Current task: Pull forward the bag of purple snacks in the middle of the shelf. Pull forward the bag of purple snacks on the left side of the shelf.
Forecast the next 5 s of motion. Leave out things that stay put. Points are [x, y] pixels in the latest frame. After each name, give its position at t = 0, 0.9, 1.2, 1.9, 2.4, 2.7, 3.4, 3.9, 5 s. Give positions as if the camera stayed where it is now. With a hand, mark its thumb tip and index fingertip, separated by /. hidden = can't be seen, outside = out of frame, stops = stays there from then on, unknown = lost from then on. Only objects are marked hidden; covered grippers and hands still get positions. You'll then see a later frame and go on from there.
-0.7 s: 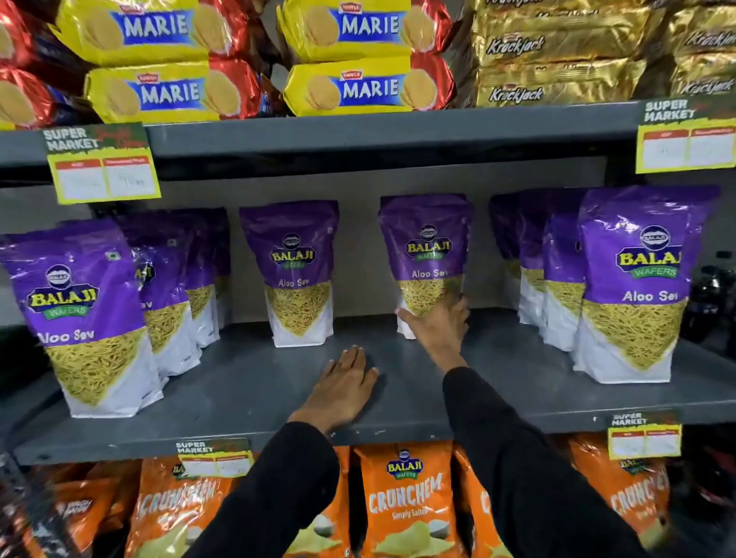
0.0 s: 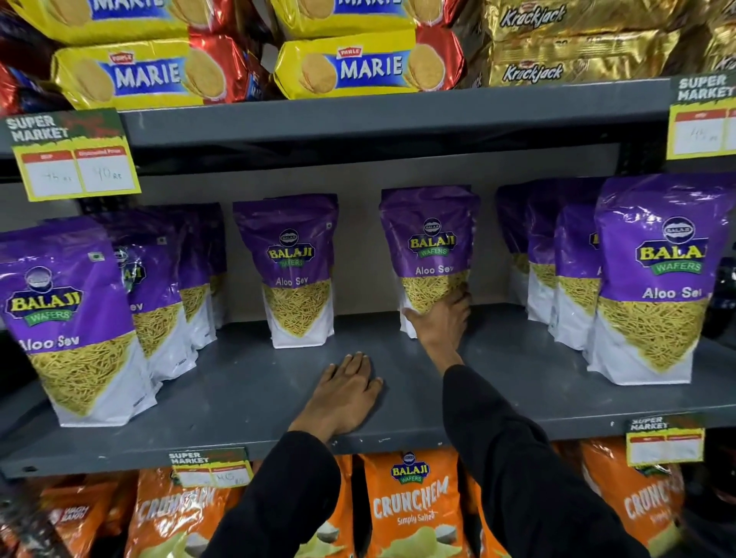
purple Balaji Aloo Sev bag: [431, 262] [457, 295] [467, 302] [468, 301] [465, 288] [463, 288] [462, 291] stops
left hand: [378, 377]/[367, 353] [379, 378]/[365, 356] [379, 381]/[365, 357] [380, 384]/[369, 363] [379, 382]/[367, 357] [379, 381]/[366, 357] [380, 382]/[366, 359] [379, 382]/[366, 358] [235, 379]/[237, 359]
right hand: [402, 312]/[467, 291] [418, 363]/[507, 330] [425, 376]/[518, 340] [433, 380]/[521, 340] [430, 357]/[511, 326] [430, 357]/[510, 324] [427, 362]/[510, 328] [428, 361]/[510, 326] [258, 329]/[336, 301]

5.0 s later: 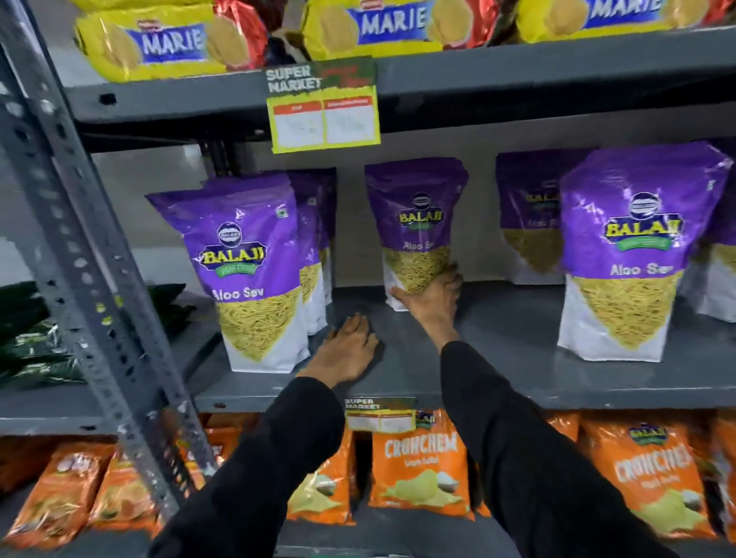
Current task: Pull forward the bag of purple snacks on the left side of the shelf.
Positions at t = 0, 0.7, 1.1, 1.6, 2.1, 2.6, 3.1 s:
purple Balaji Aloo Sev bag: [416, 235] [412, 237] [418, 246] [424, 262] stops
left hand: [371, 337]/[363, 319] [366, 335]/[362, 317] [365, 336]/[361, 317] [370, 343]/[361, 325] [371, 345]/[362, 328] [366, 344]/[362, 329] [365, 341]/[362, 337]
right hand: [387, 291]/[458, 266] [382, 296]/[445, 272] [383, 309]/[449, 283] [387, 336]/[463, 302] [383, 342]/[463, 307] [382, 338]/[468, 303] [384, 334]/[471, 302]

